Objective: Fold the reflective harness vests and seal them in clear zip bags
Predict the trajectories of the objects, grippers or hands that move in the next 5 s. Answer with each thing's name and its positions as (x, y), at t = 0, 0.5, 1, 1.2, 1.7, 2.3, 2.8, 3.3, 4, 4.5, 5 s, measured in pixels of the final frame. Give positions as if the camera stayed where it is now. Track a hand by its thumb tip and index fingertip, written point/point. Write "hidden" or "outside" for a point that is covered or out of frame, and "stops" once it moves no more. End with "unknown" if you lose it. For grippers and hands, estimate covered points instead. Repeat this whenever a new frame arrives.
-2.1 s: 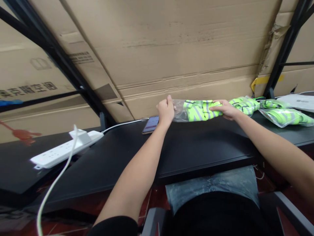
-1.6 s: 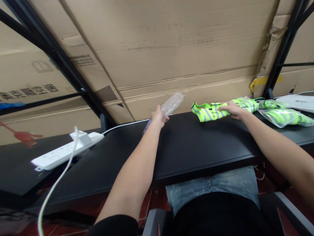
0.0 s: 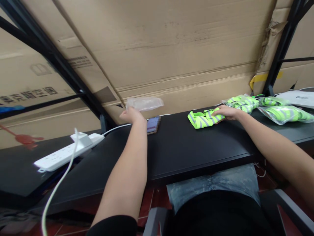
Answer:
neon green reflective harness vest: (205, 119) (205, 119) (204, 119) (205, 118) (196, 118) (195, 115) (197, 119) (197, 122) (196, 121) (200, 123) (193, 124)
right hand: (211, 117)/(212, 115) (211, 117)/(212, 115) (208, 117)/(210, 117) (204, 116)/(208, 117) (201, 114)/(202, 109) (198, 116)/(196, 105) (200, 118)/(200, 117) (202, 128)/(203, 121) (197, 120)/(201, 123) (209, 132)/(206, 123) (202, 131)/(200, 126)

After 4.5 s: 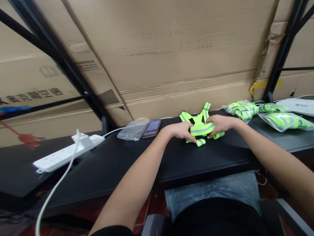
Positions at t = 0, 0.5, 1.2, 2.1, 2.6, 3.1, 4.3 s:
neon green reflective harness vest: (201, 127) (194, 128) (200, 136) (199, 137) (195, 140) (195, 141) (199, 138)
left hand: (195, 143)/(192, 137) (189, 144)/(190, 133) (201, 152)/(199, 138) (205, 144)/(204, 135) (164, 139)/(163, 125) (190, 163)/(188, 150) (207, 164)/(202, 144)
right hand: (210, 137)/(207, 128) (202, 136)/(201, 131) (207, 148)/(204, 139) (209, 148)/(209, 134) (236, 131)/(232, 119) (215, 167)/(209, 155) (209, 151)/(208, 145)

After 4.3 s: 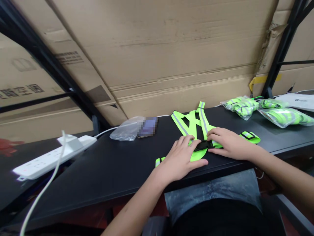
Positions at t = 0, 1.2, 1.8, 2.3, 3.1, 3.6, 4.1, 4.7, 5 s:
left hand: (208, 164)/(202, 143) (186, 165)/(184, 146) (154, 168)/(150, 153) (155, 167)/(152, 154) (204, 152)/(203, 146) (202, 157)/(201, 148) (201, 159)/(199, 153) (194, 160)/(188, 152) (195, 157)/(192, 149)
right hand: (210, 150)/(208, 143) (231, 150)/(221, 136) (249, 130)/(249, 122) (251, 124)/(251, 122) (207, 151)/(203, 146) (209, 156)/(206, 152) (213, 155)/(210, 151) (215, 152)/(210, 143) (213, 152)/(209, 145)

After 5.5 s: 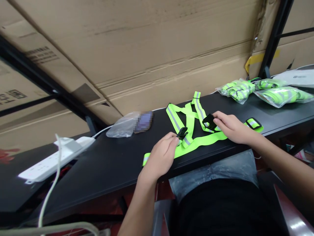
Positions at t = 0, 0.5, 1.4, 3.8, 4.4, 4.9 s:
neon green reflective harness vest: (194, 130) (194, 130) (192, 131) (191, 125) (199, 121) (194, 124)
left hand: (177, 136)/(179, 146) (188, 145)/(192, 136) (192, 149)/(192, 138) (177, 230)/(181, 183) (205, 166)/(200, 140) (208, 156)/(203, 138)
right hand: (213, 120)/(211, 122) (209, 146)/(203, 138) (209, 145)/(203, 137) (258, 132)/(247, 112) (231, 103)/(233, 91) (196, 134)/(196, 126)

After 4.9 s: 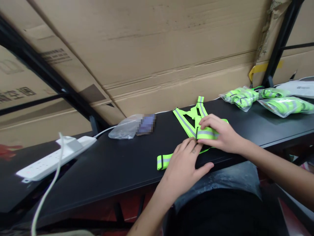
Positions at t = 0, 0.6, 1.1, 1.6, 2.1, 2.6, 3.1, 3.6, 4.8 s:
left hand: (212, 164)/(207, 144) (172, 166)/(170, 153) (174, 148)/(172, 141) (166, 173)/(166, 163) (206, 133)/(204, 126) (197, 143)/(193, 138) (206, 143)/(207, 132) (207, 145)/(212, 137) (205, 152)/(207, 144)
right hand: (201, 140)/(201, 132) (211, 146)/(205, 146) (216, 144)/(203, 144) (212, 149)/(203, 145) (212, 151)/(212, 147) (212, 149)/(210, 147) (214, 144)/(211, 146) (216, 137)/(212, 130) (220, 146)/(218, 143)

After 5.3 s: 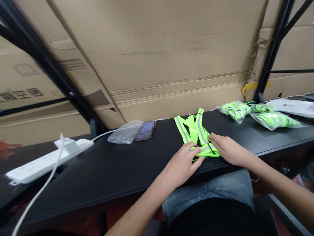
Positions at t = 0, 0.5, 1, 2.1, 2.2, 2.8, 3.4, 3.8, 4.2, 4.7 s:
left hand: (202, 158)/(203, 153) (205, 157)/(200, 160) (204, 158)/(203, 155) (203, 159)/(203, 153) (203, 159)/(202, 153) (198, 158)/(202, 151) (198, 148)/(198, 145) (193, 135)/(191, 145) (201, 139)/(195, 139) (194, 135)/(194, 142)
right hand: (212, 142)/(206, 138) (209, 142)/(206, 137) (209, 132)/(202, 137) (213, 146)/(205, 140) (214, 148)/(205, 137) (216, 158)/(209, 152) (213, 143)/(213, 145) (205, 133)/(213, 136) (199, 128)/(209, 134) (200, 137)/(202, 138)

